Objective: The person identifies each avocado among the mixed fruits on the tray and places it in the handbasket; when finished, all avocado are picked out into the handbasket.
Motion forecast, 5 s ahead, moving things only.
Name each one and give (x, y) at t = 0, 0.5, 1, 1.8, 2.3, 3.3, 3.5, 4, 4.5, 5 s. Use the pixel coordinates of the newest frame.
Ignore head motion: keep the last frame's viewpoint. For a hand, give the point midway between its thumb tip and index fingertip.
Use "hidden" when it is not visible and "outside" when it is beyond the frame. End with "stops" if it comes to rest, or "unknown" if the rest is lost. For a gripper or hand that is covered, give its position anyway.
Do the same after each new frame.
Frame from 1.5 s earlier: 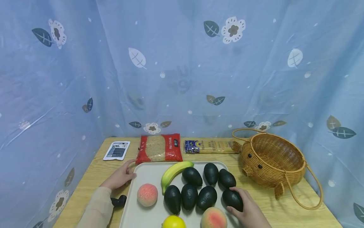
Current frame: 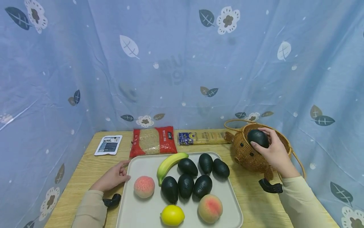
dark green avocado: (221, 168) (221, 168) (221, 168) (221, 168) (221, 168) (231, 154) (240, 145) (257, 138) (260, 139) (262, 144)
right hand: (257, 137) (258, 132) (254, 147) (231, 143) (220, 163) (229, 155) (238, 145) (256, 135) (259, 138) (259, 140)

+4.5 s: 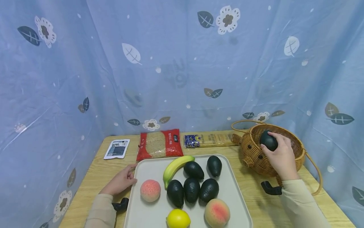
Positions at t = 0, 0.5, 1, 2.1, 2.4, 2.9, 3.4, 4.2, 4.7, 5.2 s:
dark green avocado: (268, 141) (271, 146) (274, 152) stops
dark green avocado: (214, 166) (214, 166) (214, 166) (214, 166) (215, 166) (229, 149) (256, 137) (258, 143) stops
right hand: (268, 140) (267, 142) (236, 147) (211, 166) (212, 166) (227, 150) (254, 136) (274, 136) (259, 137) (220, 161)

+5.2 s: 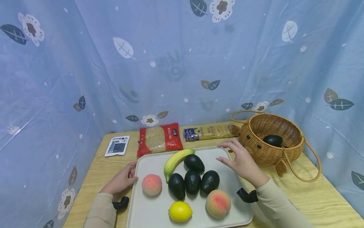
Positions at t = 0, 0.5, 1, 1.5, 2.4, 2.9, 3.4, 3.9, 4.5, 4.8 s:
dark green avocado: (210, 182) (209, 182) (211, 182) (216, 176) (252, 136) (265, 130) hidden hidden hidden hidden
right hand: (219, 154) (207, 180) (206, 184) (212, 178) (248, 134) (264, 126) (267, 128) (238, 141) (207, 162) (199, 174)

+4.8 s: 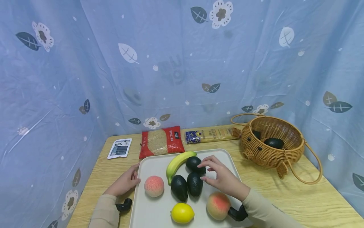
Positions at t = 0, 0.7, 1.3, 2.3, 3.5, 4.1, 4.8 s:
dark green avocado: (195, 184) (197, 184) (198, 184) (227, 146) (272, 135) (274, 142) (274, 142)
right hand: (201, 175) (192, 192) (193, 188) (223, 150) (269, 133) (271, 131) (243, 139)

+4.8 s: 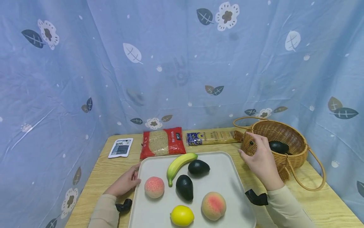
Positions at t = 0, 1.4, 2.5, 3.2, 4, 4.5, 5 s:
dark green avocado: (184, 187) (184, 187) (186, 187) (197, 173) (237, 146) (264, 134) (271, 137)
right hand: (246, 143) (184, 183) (182, 191) (193, 175) (236, 145) (263, 133) (271, 133)

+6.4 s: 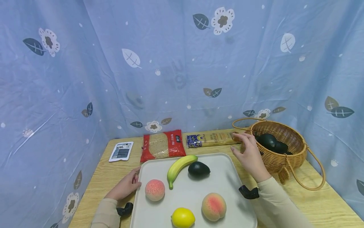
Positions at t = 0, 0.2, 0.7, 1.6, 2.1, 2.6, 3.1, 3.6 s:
dark green avocado: (199, 170) (199, 170) (199, 170) (199, 170) (201, 169) (207, 168) (219, 160) (238, 146)
right hand: (235, 142) (225, 145) (208, 157) (198, 171) (199, 171) (203, 170) (215, 161) (235, 146)

